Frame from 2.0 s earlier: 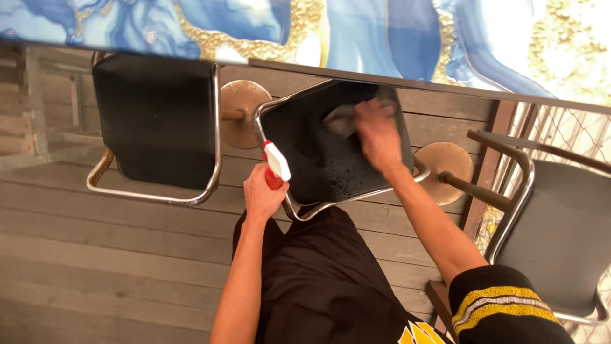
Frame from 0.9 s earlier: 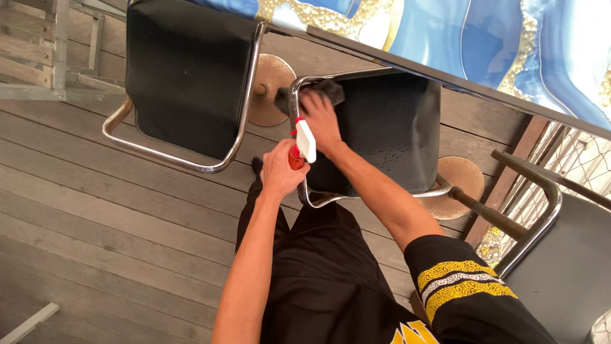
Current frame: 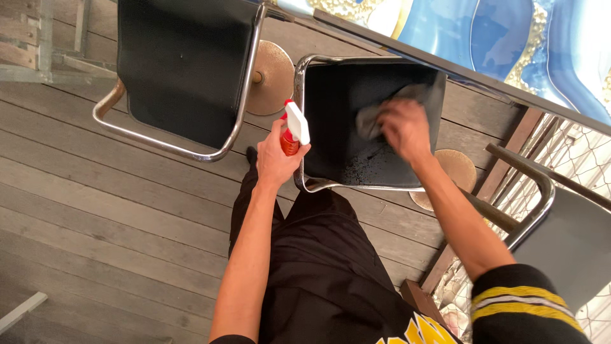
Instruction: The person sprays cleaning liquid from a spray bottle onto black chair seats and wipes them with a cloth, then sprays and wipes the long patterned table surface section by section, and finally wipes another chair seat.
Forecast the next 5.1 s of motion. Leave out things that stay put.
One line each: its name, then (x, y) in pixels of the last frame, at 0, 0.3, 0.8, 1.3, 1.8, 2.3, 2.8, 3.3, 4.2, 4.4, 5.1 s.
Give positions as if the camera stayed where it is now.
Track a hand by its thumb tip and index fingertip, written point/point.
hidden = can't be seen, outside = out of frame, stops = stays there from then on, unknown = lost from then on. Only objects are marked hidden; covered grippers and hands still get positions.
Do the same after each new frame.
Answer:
red spray bottle with white trigger head: (291, 136) (289, 153) (292, 150) (293, 140) (291, 136) (295, 129) (301, 125) (306, 125) (313, 124) (310, 118) (307, 111)
dark gray cloth: (384, 113) (337, 118) (374, 128) (332, 149) (317, 139) (367, 141) (412, 149) (383, 138) (440, 123) (454, 120) (472, 74)
black chair with chrome frame: (368, 124) (372, 126) (372, 127) (378, 124) (377, 124) (378, 121) (376, 112) (381, 110) (389, 105) (387, 102) (382, 96)
left hand: (309, 146)/(291, 123) (310, 157)/(293, 145) (308, 155)/(292, 147) (306, 145)/(295, 134) (303, 144)/(293, 131) (306, 136)/(298, 122) (317, 131)/(304, 120) (322, 128)/(312, 115) (330, 128)/(320, 113) (324, 126)/(311, 110) (318, 122)/(309, 102)
right hand: (379, 129)/(374, 122) (311, 154)/(312, 143) (369, 147)/(370, 141) (337, 179)/(324, 179) (312, 172)/(297, 169) (363, 157)/(361, 150) (400, 157)/(407, 157) (368, 151)/(374, 146) (434, 131)/(447, 118) (461, 113)/(461, 109) (476, 61)/(483, 53)

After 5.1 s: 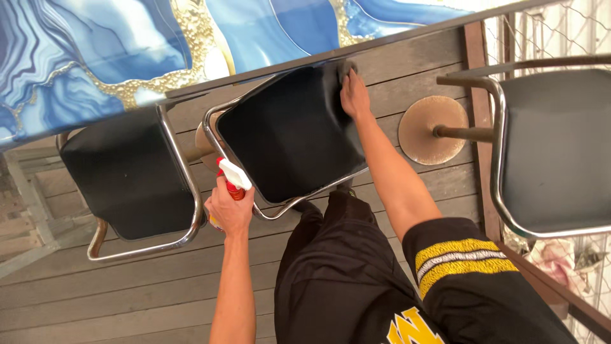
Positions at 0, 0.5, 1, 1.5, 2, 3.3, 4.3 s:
dark gray cloth: (347, 73) (358, 103) (343, 73) (281, 93) (327, 74) (335, 119) (377, 131)
right hand: (340, 63)/(345, 52) (355, 103)/(357, 91) (323, 50)/(321, 43) (276, 117)/(263, 104) (324, 62)/(329, 46) (326, 135)/(331, 111) (370, 139)/(379, 129)

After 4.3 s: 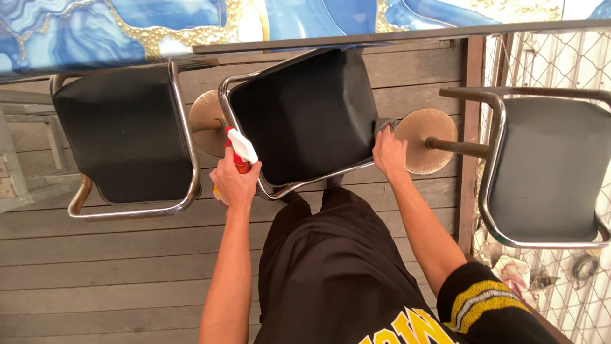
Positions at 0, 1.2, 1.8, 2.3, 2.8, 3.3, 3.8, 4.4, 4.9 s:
red spray bottle with white trigger head: (242, 158) (266, 186) (258, 179) (252, 186) (255, 190) (271, 201) (272, 205) (261, 206) (276, 202)
dark gray cloth: (385, 128) (250, 109) (257, 109) (367, 97) (316, 55) (379, 100) (282, 96) (333, 135) (340, 159)
black chair with chrome frame: (304, 118) (305, 121) (306, 118) (300, 122) (304, 123) (310, 124) (311, 122) (316, 122) (321, 125)
left hand: (259, 162)/(237, 149) (282, 180)/(261, 177) (274, 174)/(253, 171) (262, 173)/(250, 167) (269, 179)/(260, 174) (285, 190)/(277, 190) (282, 191)/(272, 190) (276, 194)/(255, 180) (296, 209)/(281, 193)
right hand: (377, 135)/(386, 126) (256, 128)/(236, 112) (268, 135)/(249, 124) (365, 105)/(364, 88) (312, 56)/(311, 42) (377, 115)/(371, 100) (283, 115)/(272, 108) (354, 151)/(335, 149) (342, 170)/(338, 163)

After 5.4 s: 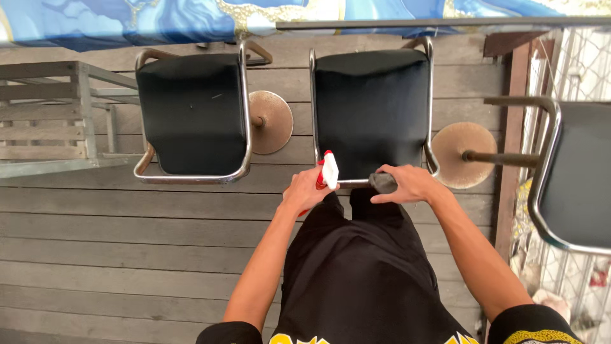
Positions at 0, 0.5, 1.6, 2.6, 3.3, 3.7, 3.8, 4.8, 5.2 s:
red spray bottle with white trigger head: (325, 177) (323, 176) (319, 153) (301, 152) (313, 143) (303, 135) (290, 127) (305, 199) (351, 186)
dark gray cloth: (383, 182) (376, 180) (375, 158) (361, 131) (372, 116) (355, 142) (355, 140) (366, 164) (366, 164)
black chair with chrome frame: (372, 115) (370, 114) (368, 96) stops
left hand: (337, 187)/(326, 178) (335, 186)/(326, 178) (332, 163)/(320, 155) (325, 157)/(320, 131) (341, 137)/(335, 136) (334, 128)/(327, 125) (321, 122)/(314, 120) (322, 208)/(319, 199) (372, 202)/(369, 193)
right hand: (377, 201)/(380, 174) (374, 185)/(380, 178) (369, 170)/(376, 158) (357, 128)/(371, 121) (388, 120)/(400, 87) (376, 145)/(385, 119) (393, 142)/(392, 111) (407, 208)/(399, 192) (412, 197)/(408, 187)

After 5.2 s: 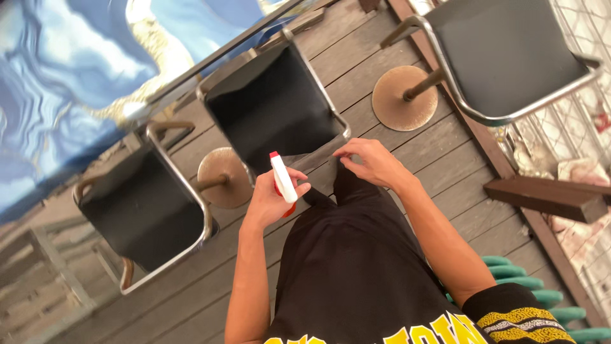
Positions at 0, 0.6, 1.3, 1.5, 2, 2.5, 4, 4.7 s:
red spray bottle with white trigger head: (284, 185) (365, 109) (421, 21) outside outside outside (277, 14) outside
dark gray cloth: (310, 159) (310, 159) (310, 159) (310, 159) (310, 159) (310, 159) (269, 88) (267, 26)
left hand: (308, 188)/(303, 181) (389, 103)/(382, 104) outside outside outside outside (243, 94)/(239, 96) (259, 66)/(251, 37)
right hand: (344, 161)/(337, 156) (475, 111)/(469, 104) (422, 57)/(421, 15) (416, 4)/outside outside outside (250, 26)/(243, 4) outside

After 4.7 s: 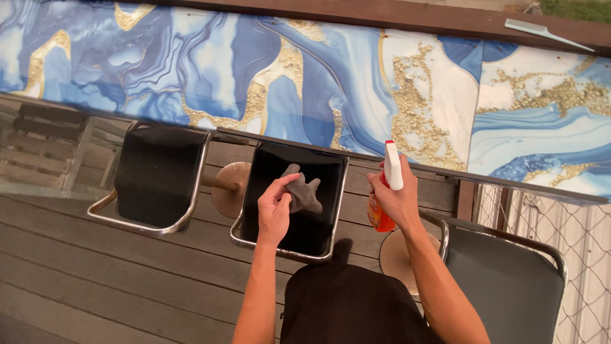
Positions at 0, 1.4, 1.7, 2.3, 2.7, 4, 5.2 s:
red spray bottle with white trigger head: (388, 191) (463, 239) (452, 227) (447, 231) (397, 214) (320, 152) (291, 148)
dark gray cloth: (302, 191) (381, 196) (367, 204) (377, 204) (384, 181) (336, 134) (280, 52)
left hand: (287, 194)/(297, 176) (371, 206)/(389, 202) (361, 206)/(378, 201) (392, 240)/(394, 205) (388, 243)/(395, 196) (341, 167)/(327, 142) (314, 150)/(272, 128)
right hand: (369, 173)/(382, 165) (445, 220)/(461, 205) (436, 208)/(452, 195) (433, 212)/(453, 196) (374, 206)/(387, 189) (338, 139)/(306, 105) (274, 69)/(263, 49)

